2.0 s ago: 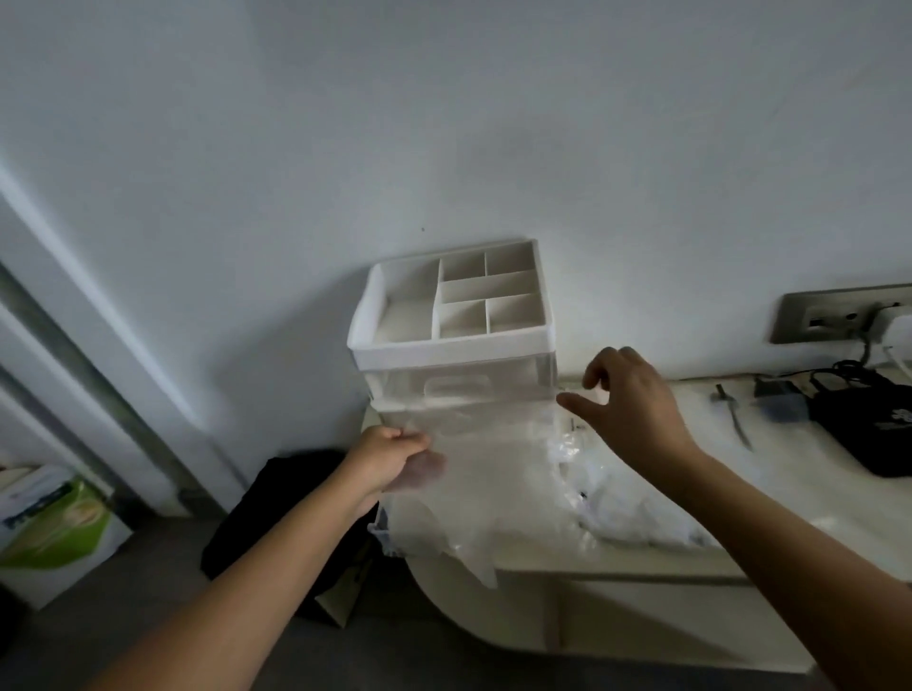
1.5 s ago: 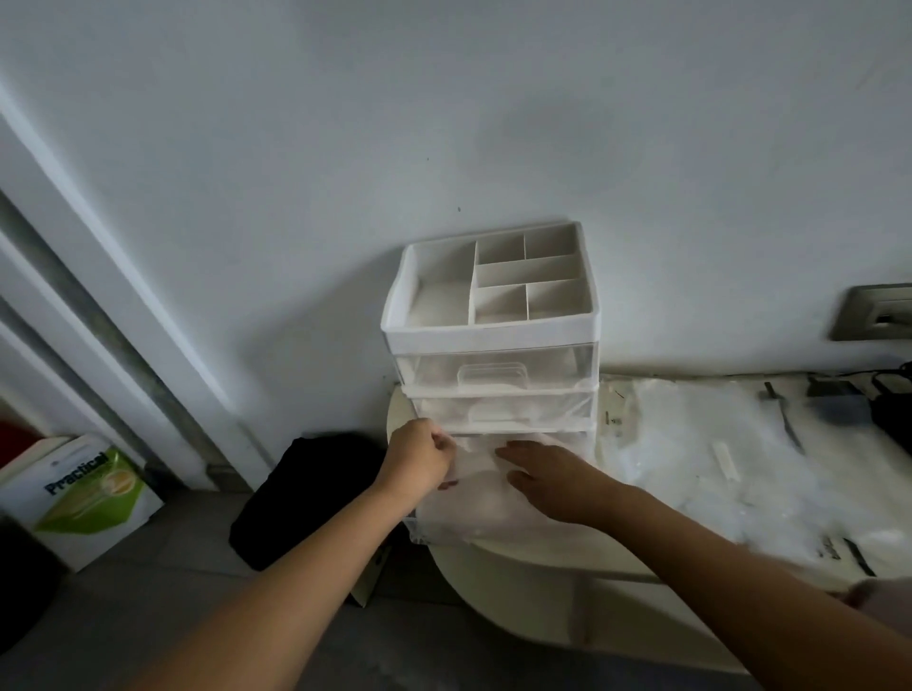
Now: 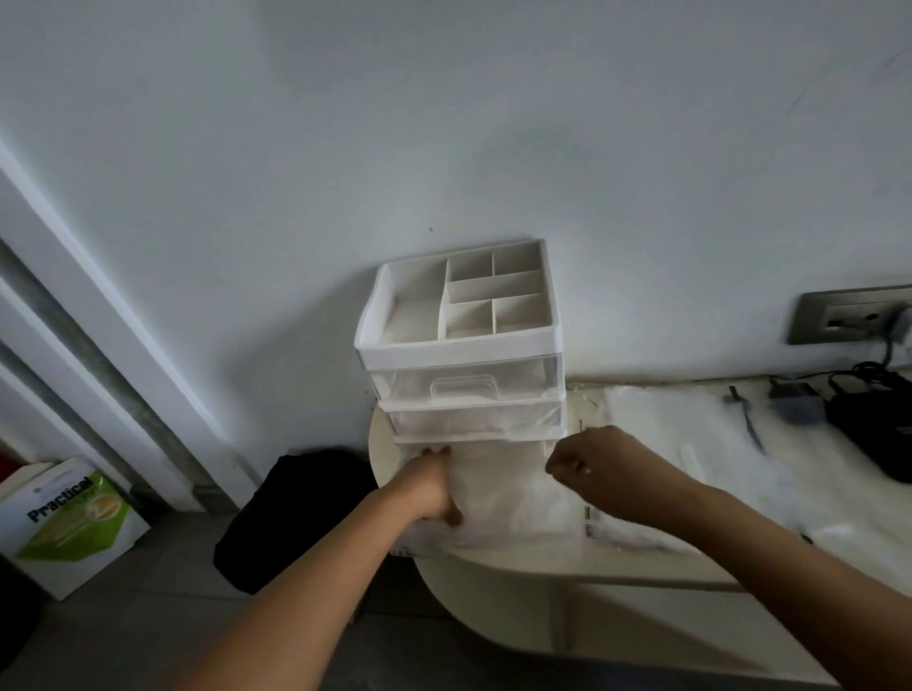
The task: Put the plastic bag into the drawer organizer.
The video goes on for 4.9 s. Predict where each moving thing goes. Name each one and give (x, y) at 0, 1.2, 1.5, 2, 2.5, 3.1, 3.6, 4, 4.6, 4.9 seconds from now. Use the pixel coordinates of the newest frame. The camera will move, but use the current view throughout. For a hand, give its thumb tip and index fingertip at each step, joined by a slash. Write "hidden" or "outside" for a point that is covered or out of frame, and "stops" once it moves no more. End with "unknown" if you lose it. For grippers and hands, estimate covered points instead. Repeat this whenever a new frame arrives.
clear thin plastic bag: (499, 494) (539, 497) (539, 497) (539, 497) (539, 497) hidden hidden hidden hidden hidden
clear thin plastic bag: hidden hidden (793, 483) outside (836, 422) (638, 421) (505, 483) (484, 496) (453, 493) (461, 502)
left hand: (466, 521)/(453, 455) (780, 511)/(698, 447) (771, 503)/(696, 443) (792, 431)/(751, 448) (669, 330)/(743, 383) (574, 400)/(584, 382) (490, 439)/(487, 440) (451, 449)/(432, 462) (429, 454)/(407, 460) (466, 450)/(440, 462)
right hand: (550, 456)/(538, 461) (785, 493)/(791, 468) (791, 503)/(794, 478) outside (822, 419)/(811, 415) (651, 429)/(645, 396) (553, 457)/(563, 463) (503, 413)/(510, 395) (476, 501)/(474, 456) (484, 519)/(472, 459)

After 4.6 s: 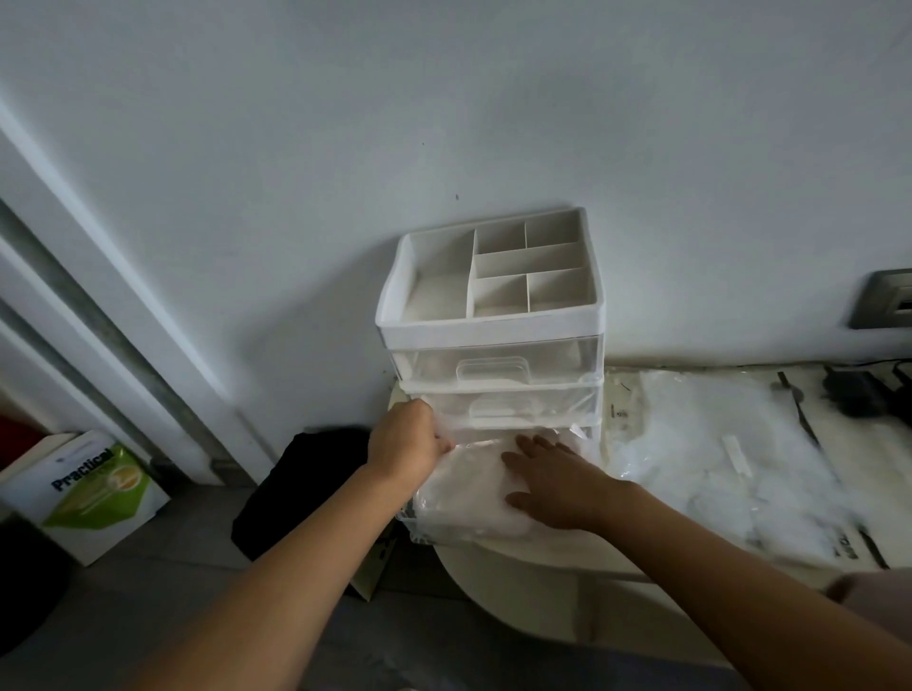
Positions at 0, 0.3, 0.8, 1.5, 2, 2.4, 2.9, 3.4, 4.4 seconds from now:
clear thin plastic bag: (482, 484) (492, 495) (510, 480) (508, 479) (522, 491) (530, 490) stops
left hand: (451, 438)/(429, 444) (492, 436)/(465, 449) (522, 511)/(478, 424) (530, 500)/(476, 418) (509, 515)/(478, 462) (508, 492)/(485, 460) (743, 466)/(707, 452) (805, 508)/(745, 440) outside/(838, 454)
right hand: (502, 489)/(499, 442) (510, 509)/(496, 445) (542, 490)/(536, 467) (523, 469)/(556, 424) (534, 451)/(540, 430) (702, 415)/(680, 412) (845, 486)/(846, 467) (867, 478)/(864, 476) (909, 468)/(896, 472)

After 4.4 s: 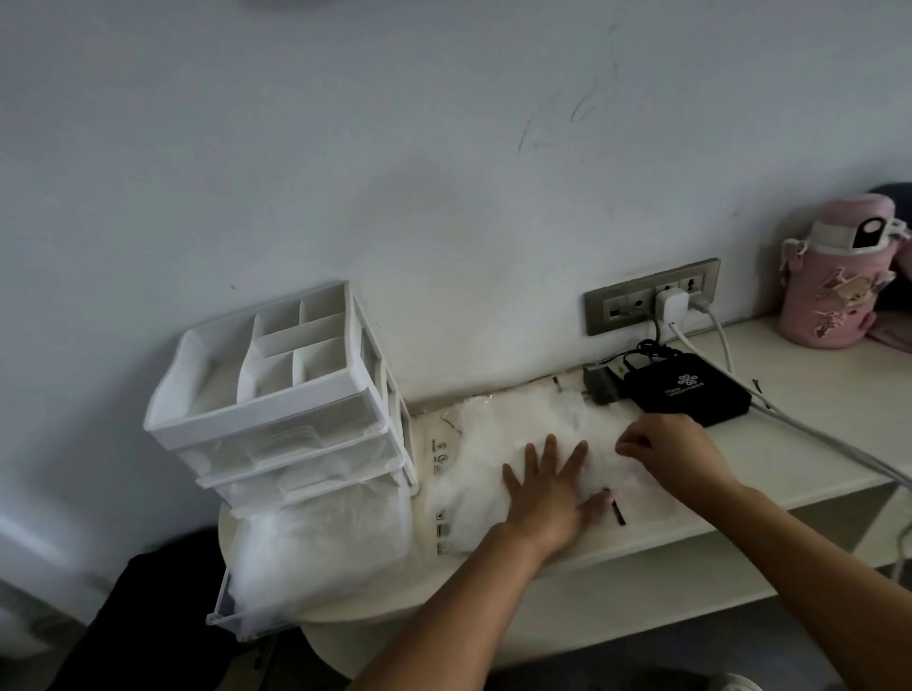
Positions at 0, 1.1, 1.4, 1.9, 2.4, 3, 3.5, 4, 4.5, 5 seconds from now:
clear thin plastic bag: (598, 449) (638, 444) (669, 482) (439, 476) (266, 541) (241, 569) (257, 572) (288, 551) (308, 549) (303, 568)
left hand: (618, 493)/(583, 440) (618, 408)/(612, 384) (627, 462)/(632, 462) (445, 410)/(462, 420) (281, 503)/(294, 512) (255, 524)/(269, 540) (300, 533)/(293, 533) (338, 577)/(309, 501) (333, 579)/(305, 501) (386, 485)/(355, 521)
right hand: (620, 439)/(617, 444) (636, 347)/(582, 343) (636, 347)/(594, 349) (542, 377)/(506, 404) (399, 431)/(416, 433) (308, 526)/(285, 508) (311, 547)/(303, 507) (342, 522)/(366, 475) (330, 509)/(339, 501) (608, 437)/(603, 414)

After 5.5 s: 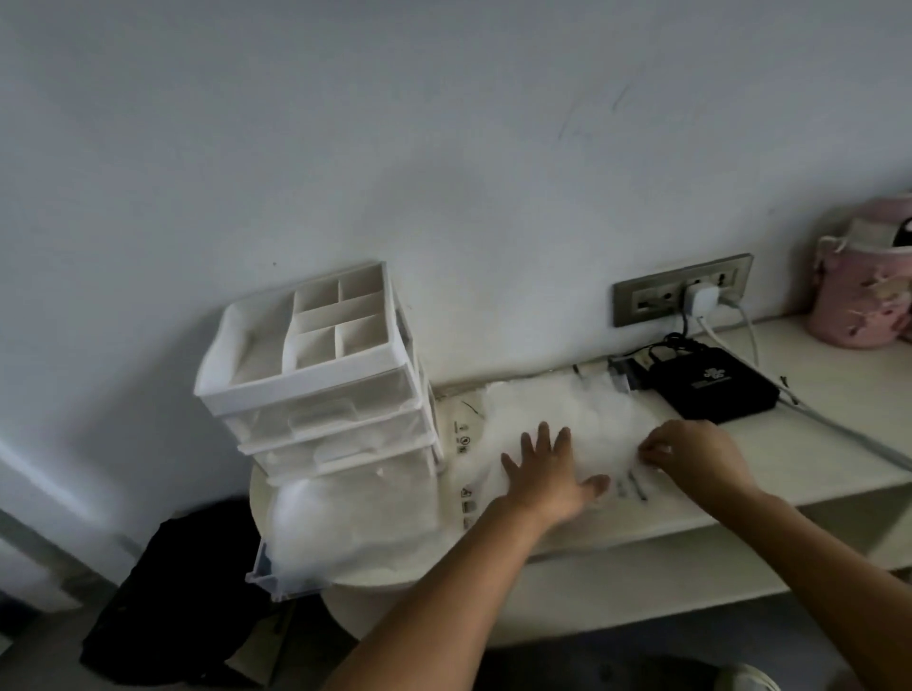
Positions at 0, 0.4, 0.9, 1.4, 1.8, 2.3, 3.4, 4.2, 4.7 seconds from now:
clear thin plastic bag: (606, 442) (658, 392) (611, 396) (506, 402) (382, 465) (344, 501) (317, 520) (358, 515) (347, 515)
left hand: (607, 472)/(563, 429) (611, 468)/(560, 438) (562, 393)/(582, 401) (488, 389)/(494, 392) (372, 445)/(374, 431) (335, 470)/(344, 487) (295, 461)/(291, 469) (354, 546)/(342, 478) (336, 518)/(338, 501)
right hand: (644, 449)/(639, 451) (684, 361)/(676, 362) (631, 350)/(614, 352) (556, 407)/(545, 394) (446, 448)/(457, 453) (410, 419)/(427, 413) (353, 537)/(353, 481) (378, 484)/(404, 441) (478, 428)/(474, 440)

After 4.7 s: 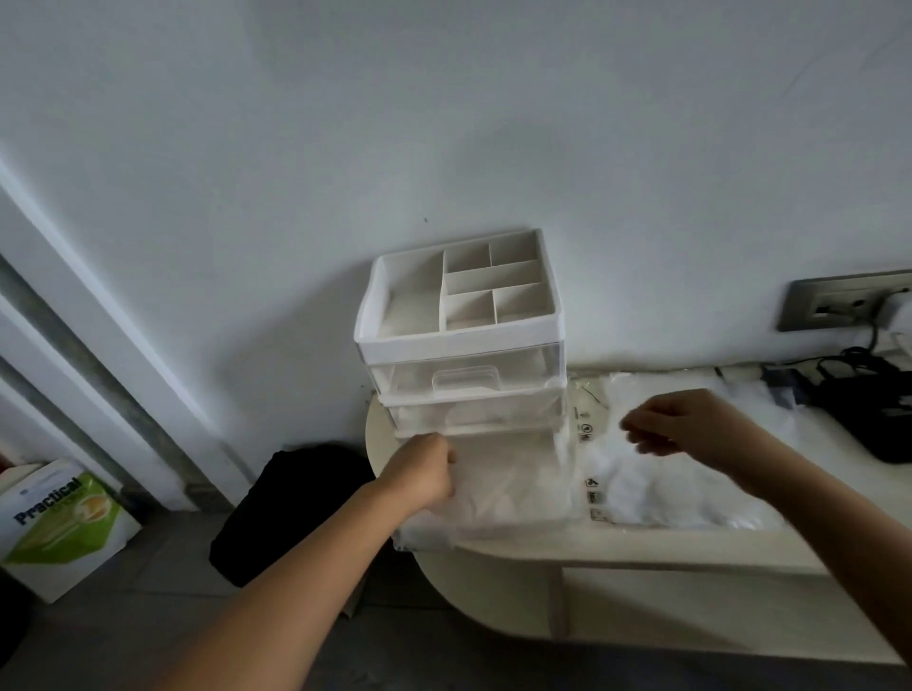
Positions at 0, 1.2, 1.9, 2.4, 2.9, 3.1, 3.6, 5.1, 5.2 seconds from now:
clear thin plastic bag: hidden (768, 456) (798, 434) (752, 427) (612, 454) (524, 467) (495, 472) (489, 492) (488, 492)
left hand: (457, 481)/(457, 466) (783, 497)/(709, 438) (720, 341)/(729, 380) (721, 382)/(730, 404) (585, 364)/(550, 395) (536, 390)/(531, 418) (479, 423)/(477, 417) (483, 504)/(478, 458) (476, 512)/(467, 450)
right hand: (632, 418)/(625, 430) (859, 445)/(856, 455) outside/(895, 376) (911, 360)/(831, 362) (679, 410)/(625, 380) (546, 459)/(536, 423) (493, 415)/(501, 437) (457, 516)/(472, 459) (467, 516)/(483, 443)

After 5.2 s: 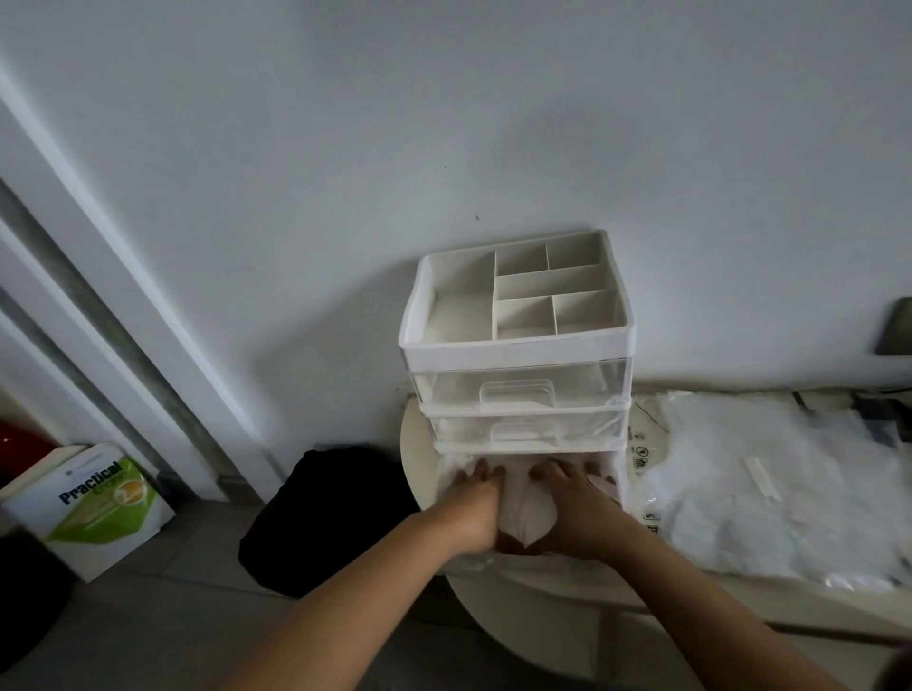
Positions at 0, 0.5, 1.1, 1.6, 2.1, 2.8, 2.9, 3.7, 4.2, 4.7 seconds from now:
clear thin plastic bag: (524, 510) (527, 512) (480, 497) (480, 497) (480, 497) (480, 497) (480, 497) (480, 497) hidden hidden
clear thin plastic bag: hidden hidden hidden (855, 500) outside outside outside outside (838, 496) (589, 472)
left hand: (516, 535)/(507, 465) (516, 541)/(495, 459) (667, 466)/(628, 488) (881, 566)/(785, 489) (879, 569)/(782, 486) outside/(881, 511) outside/(885, 527) outside (796, 401)/(790, 425) (558, 424)/(575, 418)
right hand: (509, 542)/(527, 461) (536, 494)/(541, 467) (888, 508)/(887, 489) outside outside outside outside outside (813, 472)/(743, 461) (644, 488)/(642, 487)

